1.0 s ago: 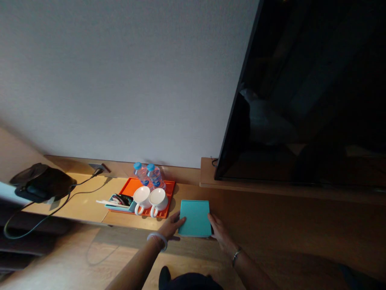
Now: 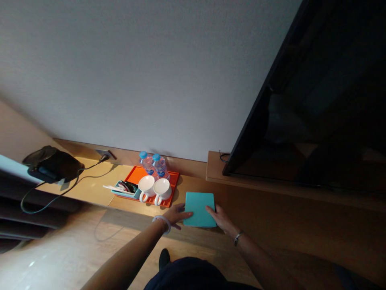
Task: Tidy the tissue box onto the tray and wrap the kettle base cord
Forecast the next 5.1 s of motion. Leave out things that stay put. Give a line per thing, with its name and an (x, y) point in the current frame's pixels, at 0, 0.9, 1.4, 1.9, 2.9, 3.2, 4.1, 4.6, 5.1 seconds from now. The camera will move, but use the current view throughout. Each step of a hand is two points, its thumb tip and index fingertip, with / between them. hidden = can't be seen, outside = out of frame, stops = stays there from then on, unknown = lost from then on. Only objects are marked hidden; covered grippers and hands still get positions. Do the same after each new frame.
turquoise tissue box: (200, 214) (204, 214) (183, 231) (81, 178) (130, 172) (134, 174) (139, 173) stops
flat turquoise box lid: (200, 209) (204, 210) (181, 231) hidden hidden hidden hidden hidden hidden
left hand: (193, 214)/(191, 207) (196, 215)/(194, 210) (162, 229)/(164, 215) (38, 157)/(77, 167) (110, 159)/(124, 161) (120, 161)/(120, 169) (121, 164)/(123, 166) (118, 166)/(119, 169) (115, 165)/(116, 168)
right hand: (206, 207)/(206, 205) (202, 205)/(204, 207) (196, 216)/(199, 198) (80, 181)/(61, 181) (114, 173)/(122, 168) (121, 173)/(126, 167) (120, 179)/(125, 172) (120, 176)/(122, 168) (121, 176)/(123, 169)

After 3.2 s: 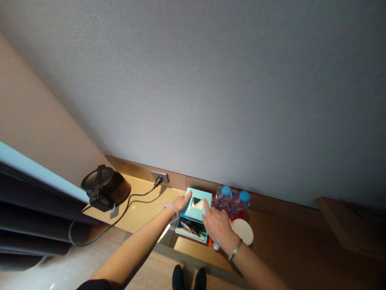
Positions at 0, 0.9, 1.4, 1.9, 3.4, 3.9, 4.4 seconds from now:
black electric kettle: (106, 188) (106, 188) (106, 188) (106, 188) (136, 201) (149, 206) (149, 206)
round black kettle base with cord: hidden hidden hidden hidden (101, 204) (101, 204) (67, 231)
left hand: (192, 193)/(189, 202) (200, 200)/(199, 200) (198, 203)/(196, 205) (196, 202)/(194, 204) (107, 224)/(108, 230) (105, 233)/(106, 219) (33, 254)/(46, 256)
right hand: (206, 215)/(205, 203) (205, 223)/(203, 210) (206, 220)/(203, 206) (206, 219)/(201, 206) unknown

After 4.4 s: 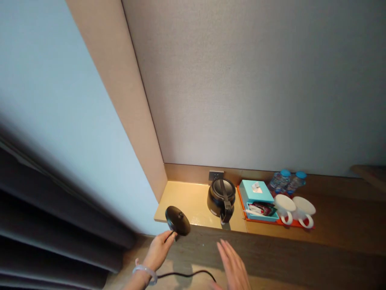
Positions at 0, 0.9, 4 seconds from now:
round black kettle base with cord: (178, 221) outside outside
left hand: (178, 233)/(179, 239) outside outside

